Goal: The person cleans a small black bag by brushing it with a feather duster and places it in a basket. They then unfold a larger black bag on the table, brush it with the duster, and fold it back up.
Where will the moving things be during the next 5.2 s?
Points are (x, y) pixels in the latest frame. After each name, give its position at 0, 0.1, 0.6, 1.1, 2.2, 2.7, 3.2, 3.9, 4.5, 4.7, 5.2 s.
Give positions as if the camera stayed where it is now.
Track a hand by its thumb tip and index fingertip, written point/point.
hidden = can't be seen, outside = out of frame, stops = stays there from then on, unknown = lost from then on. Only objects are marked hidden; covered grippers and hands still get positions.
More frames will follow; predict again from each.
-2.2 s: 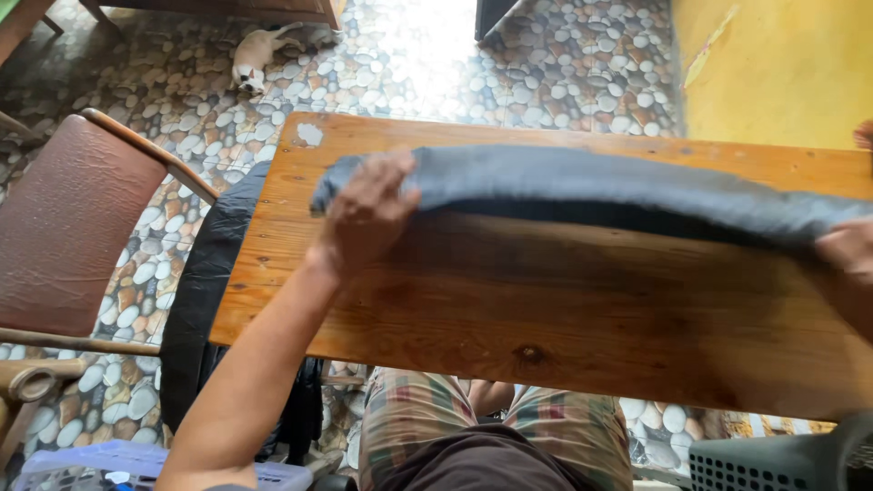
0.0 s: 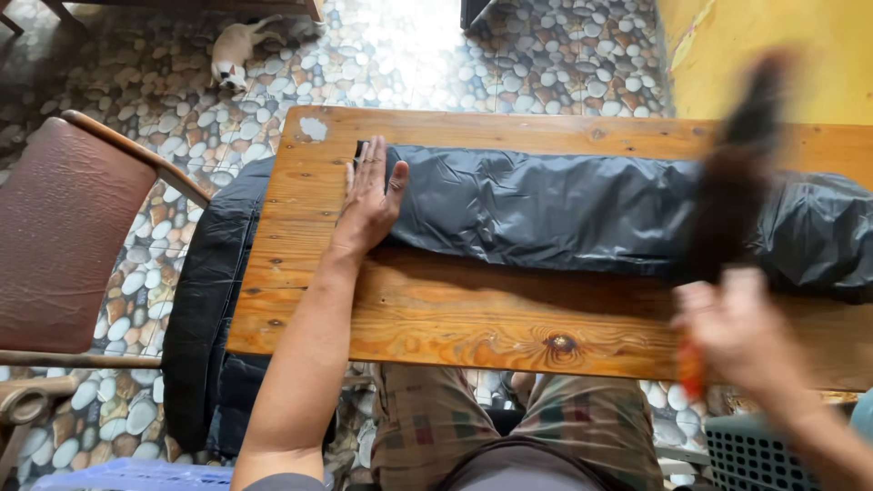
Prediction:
large black plastic bag: (614, 215) (618, 218) (632, 221) (613, 219) (622, 220) (613, 217) (621, 222) (617, 230) (621, 235) (626, 239) (624, 246)
feather duster with orange handle: (727, 211) (491, 275) (813, 244) outside hidden outside stops
left hand: (403, 166)/(381, 135) (389, 161)/(374, 134) (403, 162)/(383, 142) (420, 190)/(384, 157) (393, 253)/(404, 209) (389, 228)/(404, 192) (397, 210)/(420, 189) (379, 229)/(401, 197) (399, 174)/(394, 166) (415, 254)/(435, 186) (529, 277)/(547, 217)
right hand: (692, 288)/(712, 285) (530, 354)/(524, 301) (713, 324)/(728, 302) (801, 342)/(830, 324) unknown

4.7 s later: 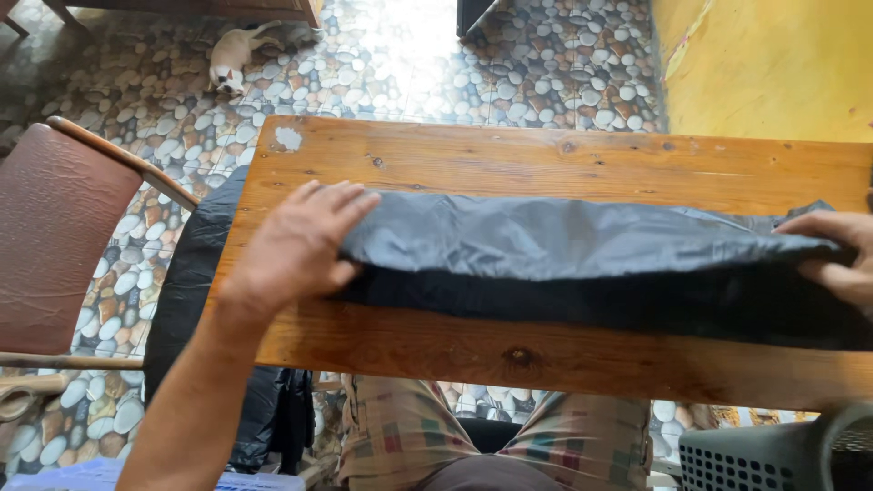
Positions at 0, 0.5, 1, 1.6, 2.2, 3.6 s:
large black plastic bag: (580, 256) (579, 262) (585, 260) (578, 257) (549, 259) (560, 269)
left hand: (362, 270)/(383, 203) (481, 293)/(495, 235) (542, 314)/(546, 247) (626, 280)/(659, 259) (631, 212)/(637, 220) (431, 205)/(432, 160)
right hand: (802, 263)/(781, 237) (798, 264)/(771, 238) (798, 254)/(776, 235) (798, 272)/(775, 244) (695, 323)/(749, 226) (737, 208)/(764, 178)

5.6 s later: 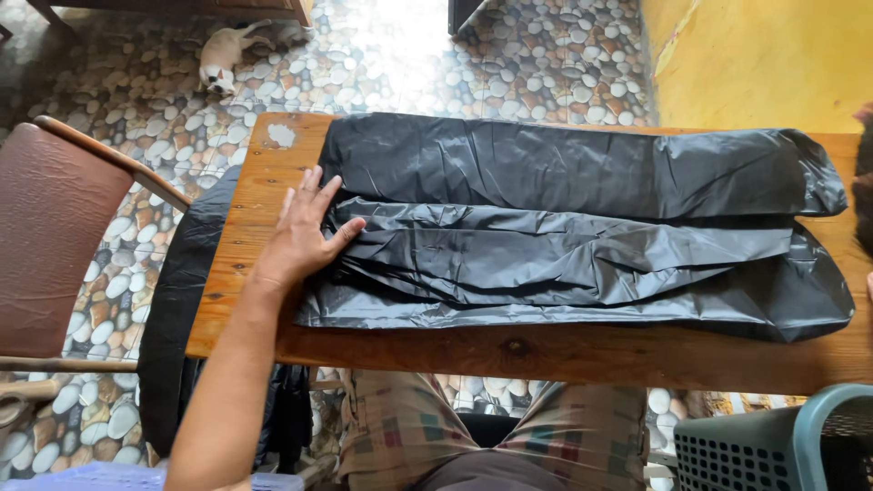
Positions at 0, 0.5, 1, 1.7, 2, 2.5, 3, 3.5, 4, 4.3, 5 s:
feather duster with orange handle: (865, 205) (838, 222) (537, 271) outside outside outside (664, 256) (563, 269) (785, 250) (645, 254) (739, 242)
left hand: (365, 229)/(339, 181) (365, 227)/(337, 178) (361, 223)/(340, 181) (396, 288)/(406, 217) (413, 283)/(443, 239) (431, 168)/(428, 141) (457, 185)/(442, 149) (370, 139)/(344, 103) (371, 146)/(367, 135) (379, 159)/(366, 126) (429, 192)/(418, 175)

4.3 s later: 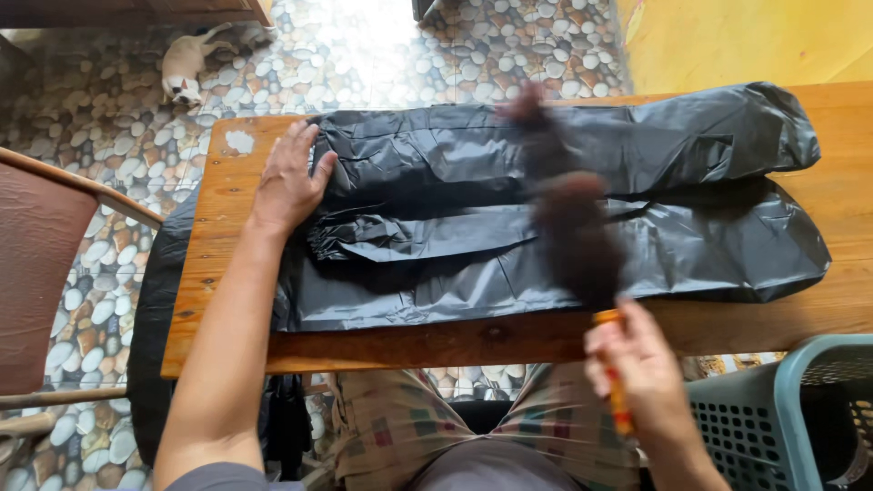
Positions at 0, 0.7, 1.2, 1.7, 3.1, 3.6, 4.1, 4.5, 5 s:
large black plastic bag: (532, 218) (542, 209) (549, 209) (545, 209) (558, 205) (562, 200) (559, 208) (543, 202) (527, 212)
feather duster with orange handle: (580, 243) (675, 221) (682, 242) (545, 248) (631, 254) (521, 304) (485, 298) (425, 334) (853, 271)
left hand: (337, 161)/(319, 128) (391, 191)/(377, 174) (376, 173)/(364, 174) (370, 208)/(363, 170) (431, 205)/(440, 145) (420, 140)/(440, 117) (436, 110)/(429, 117) (428, 134)/(428, 116) (427, 206)/(436, 165)
right hand: (604, 342)/(609, 300) (639, 351)/(657, 305) (644, 341)/(664, 313) (573, 345)/(581, 301) (636, 356)/(639, 315) (618, 439)/(606, 380) (556, 412)/(548, 360) (517, 412)/(498, 365) (751, 381)/(764, 360)

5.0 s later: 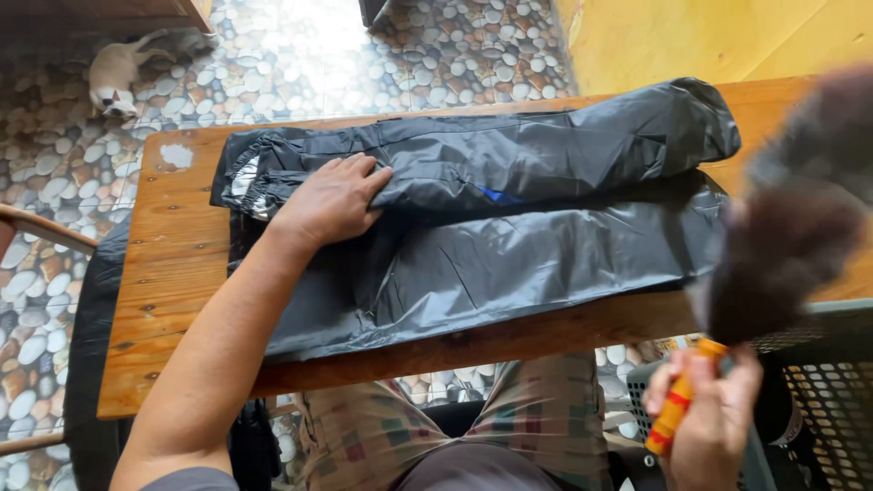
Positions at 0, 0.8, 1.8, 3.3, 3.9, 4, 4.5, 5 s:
large black plastic bag: (484, 211) (506, 215) (477, 169) (464, 162) (473, 162) (471, 157) (492, 197) (481, 201)
feather duster with orange handle: (777, 252) (464, 259) (851, 225) (714, 127) (771, 148) stops
left hand: (384, 211)/(391, 169) (289, 201)/(270, 157) (344, 129)/(330, 127) (286, 158)/(260, 140) (281, 145)/(254, 122) (288, 144)/(268, 121) (278, 167)/(270, 171) (282, 170)/(273, 173)
right hand: (699, 361)/(708, 341) (476, 363)/(482, 306) (686, 335)/(706, 276) (714, 202)/(742, 177) (714, 144)/(743, 123) (672, 134)/(728, 96) (666, 151)/(692, 182) (606, 152)/(604, 134)

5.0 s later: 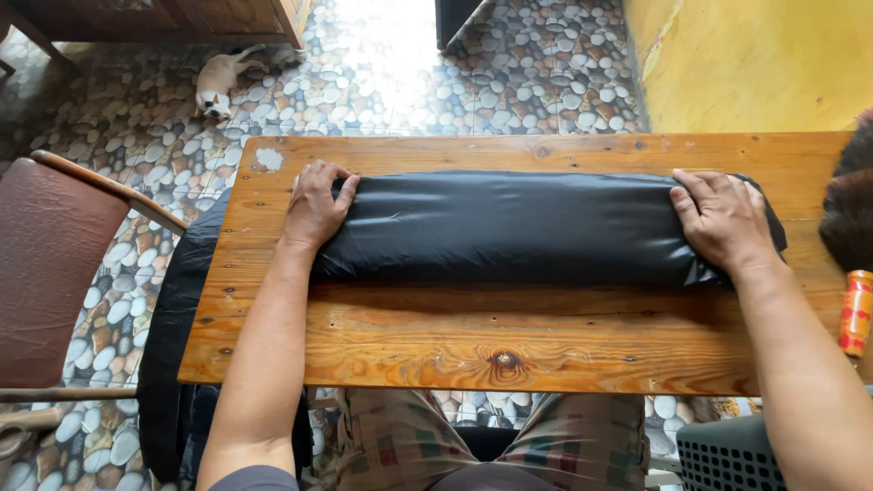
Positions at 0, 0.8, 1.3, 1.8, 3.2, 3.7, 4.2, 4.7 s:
feather duster with orange handle: (851, 225) (851, 225) (851, 225) (851, 225) hidden (396, 298) outside outside
left hand: (356, 179)/(347, 181) (357, 181)/(347, 182) (479, 225)/(462, 189) (368, 205)/(347, 174) (318, 186)/(320, 171) (323, 185)/(322, 170) (336, 194)/(328, 176) (346, 202)/(330, 176)
right hand: (676, 193)/(675, 173) (657, 188)/(664, 178) (525, 227)/(533, 190) (676, 194)/(693, 173) unknown

